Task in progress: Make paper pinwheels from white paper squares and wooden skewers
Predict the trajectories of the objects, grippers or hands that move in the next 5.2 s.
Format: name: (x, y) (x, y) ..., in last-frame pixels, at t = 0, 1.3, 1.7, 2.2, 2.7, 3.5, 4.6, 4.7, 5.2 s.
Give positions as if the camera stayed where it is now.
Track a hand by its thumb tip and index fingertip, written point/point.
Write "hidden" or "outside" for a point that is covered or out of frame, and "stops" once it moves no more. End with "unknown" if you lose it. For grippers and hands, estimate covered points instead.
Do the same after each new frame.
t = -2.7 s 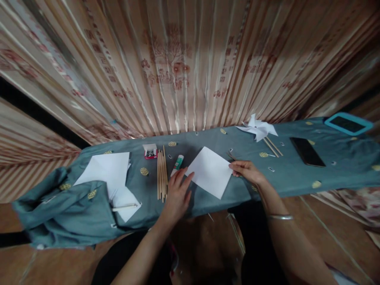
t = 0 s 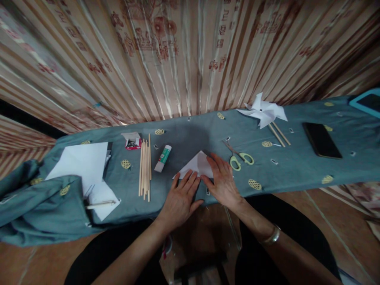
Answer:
white paper square: (201, 167) (206, 171) (213, 170) (222, 167) (209, 177) (199, 178) (197, 174) stops
left hand: (203, 201)/(201, 179) (195, 193)/(196, 171) (205, 188)/(209, 166) (212, 188)/(222, 175) (197, 188)/(201, 188) (185, 191)/(189, 190) (206, 200)/(205, 178) (206, 200)/(204, 178) (206, 203)/(203, 178)
right hand: (204, 175)/(206, 158) (222, 170)/(222, 164) (228, 167)/(227, 169) (218, 188)/(212, 189) (228, 186)/(214, 179) (214, 173)/(212, 175) (209, 166)/(209, 169) stops

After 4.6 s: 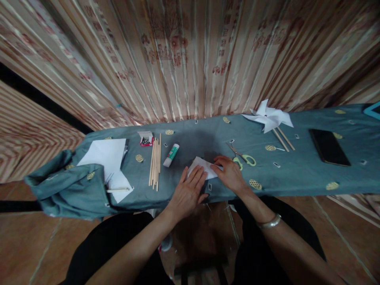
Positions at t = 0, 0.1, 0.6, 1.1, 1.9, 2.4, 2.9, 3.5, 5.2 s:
white paper square: (201, 170) (202, 170) (202, 171) (203, 170) (203, 174) (201, 175) (205, 162) (203, 160) (208, 144)
left hand: (207, 194)/(208, 174) (208, 194)/(207, 174) (208, 197)/(206, 174) (208, 199)/(206, 175) (182, 210)/(183, 188) (182, 210)/(183, 188) (166, 171)/(172, 165) (184, 169)/(186, 173) (195, 153)/(191, 151)
right hand: (212, 165)/(212, 167) (212, 164)/(212, 167) (212, 165)/(212, 167) (209, 169)/(212, 161) (235, 168)/(231, 158) (218, 168)/(215, 168) (225, 162)/(224, 162) (222, 158)/(220, 158) unknown

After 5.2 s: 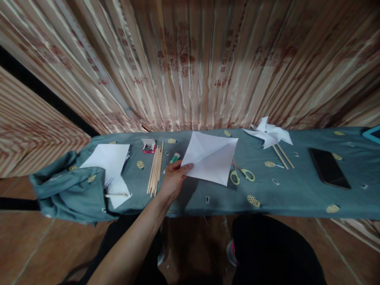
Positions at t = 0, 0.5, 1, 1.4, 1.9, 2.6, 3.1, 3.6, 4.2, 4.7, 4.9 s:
white paper square: (208, 157) (212, 150) (207, 149) (194, 140) (197, 144) (202, 146) (203, 146) (202, 147) (204, 149) (207, 151) (207, 151)
green-handled scissors: (239, 171) (238, 171) (237, 172) (226, 182) stops
left hand: (195, 165)/(191, 162) (200, 158)/(198, 158) (191, 152)/(190, 155) (179, 146)/(179, 149) (184, 150)/(182, 153) (188, 152)/(186, 154) (189, 152)/(187, 154) (188, 152)/(186, 155) (191, 154)/(187, 159) (193, 156)/(190, 160) (193, 156)/(190, 162)

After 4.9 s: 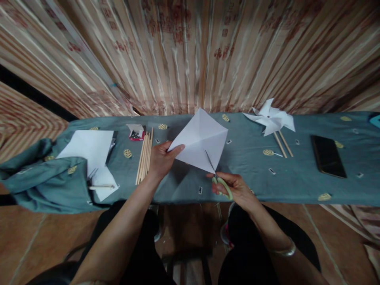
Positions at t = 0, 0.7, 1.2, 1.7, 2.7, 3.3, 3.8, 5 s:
white paper square: (201, 140) (202, 143) (204, 145) (204, 146) (204, 144) (204, 145) (192, 142) (200, 151)
green-handled scissors: (217, 177) (217, 176) (218, 176) (218, 175) (218, 176) (217, 176) (241, 165) (227, 149)
left hand: (184, 146)/(181, 152) (187, 148)/(183, 152) (189, 150)/(185, 155) (189, 150)/(185, 154) (189, 150)/(185, 154) (188, 150)/(185, 153) (179, 148)/(175, 150) (206, 165)/(203, 156)
right hand: (213, 187)/(207, 178) (212, 187)/(213, 184) (214, 187)/(211, 183) (215, 185)/(214, 184) (214, 185)/(210, 183) (212, 188)/(210, 183) (231, 173)/(230, 167) (212, 157)/(218, 151)

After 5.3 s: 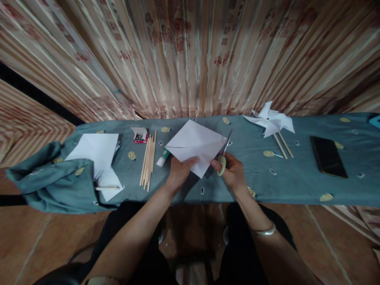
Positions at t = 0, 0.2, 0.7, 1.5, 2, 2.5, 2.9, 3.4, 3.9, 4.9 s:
white paper square: (197, 146) (184, 137) (187, 135) (188, 136) (187, 137) (186, 136) (185, 137) (189, 139) (191, 141) (195, 144)
green-handled scissors: (224, 154) (212, 169) (202, 179) (201, 178) (201, 178) (201, 178) (201, 177) (202, 176) (203, 175) (204, 174)
left hand: (199, 158)/(195, 151) (191, 149)/(185, 145) (193, 147)/(187, 143) (193, 149)/(187, 145) (192, 148)/(186, 144) (191, 148)/(186, 144) (189, 148)/(186, 146) (192, 151)/(189, 150) (193, 152)/(190, 151) (195, 155)/(191, 154)
right hand: (210, 162)/(215, 156) (203, 178)/(203, 171) (194, 188)/(195, 186) (192, 187)/(194, 186) (192, 188)/(194, 185) (192, 188)/(194, 186) (192, 187)/(195, 185) (193, 186)/(196, 183) (194, 183)/(195, 181) (194, 183)/(197, 180)

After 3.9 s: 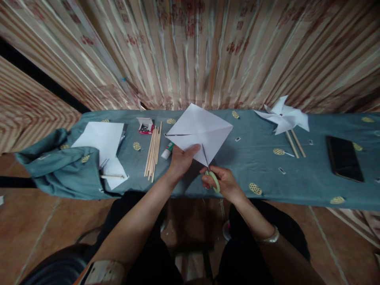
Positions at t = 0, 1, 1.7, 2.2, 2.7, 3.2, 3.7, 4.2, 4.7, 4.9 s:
white paper square: (199, 133) (202, 136) (202, 138) (201, 137) (200, 137) (192, 129) (216, 154) (224, 140) (212, 141) (208, 139)
green-handled scissors: (209, 169) (211, 168) (210, 167) (211, 167) (210, 169) (233, 176) (254, 155) (255, 153) (236, 155) (233, 158)
left hand: (200, 145)/(197, 144) (202, 148)/(198, 147) (203, 150)/(199, 149) (203, 150)/(199, 148) (201, 149)/(198, 147) (193, 142)/(188, 138) (207, 163)/(207, 156) (198, 136)/(207, 143) (214, 150)/(209, 145) (209, 148)/(204, 144)
right hand: (200, 177)/(200, 174) (200, 176)/(202, 174) (200, 176)/(203, 176) (199, 175)/(203, 175) (200, 176)/(202, 176) (228, 180)/(225, 181) (241, 159)/(239, 154) (238, 155)/(240, 152) (222, 155)/(224, 153) (221, 157)/(221, 158)

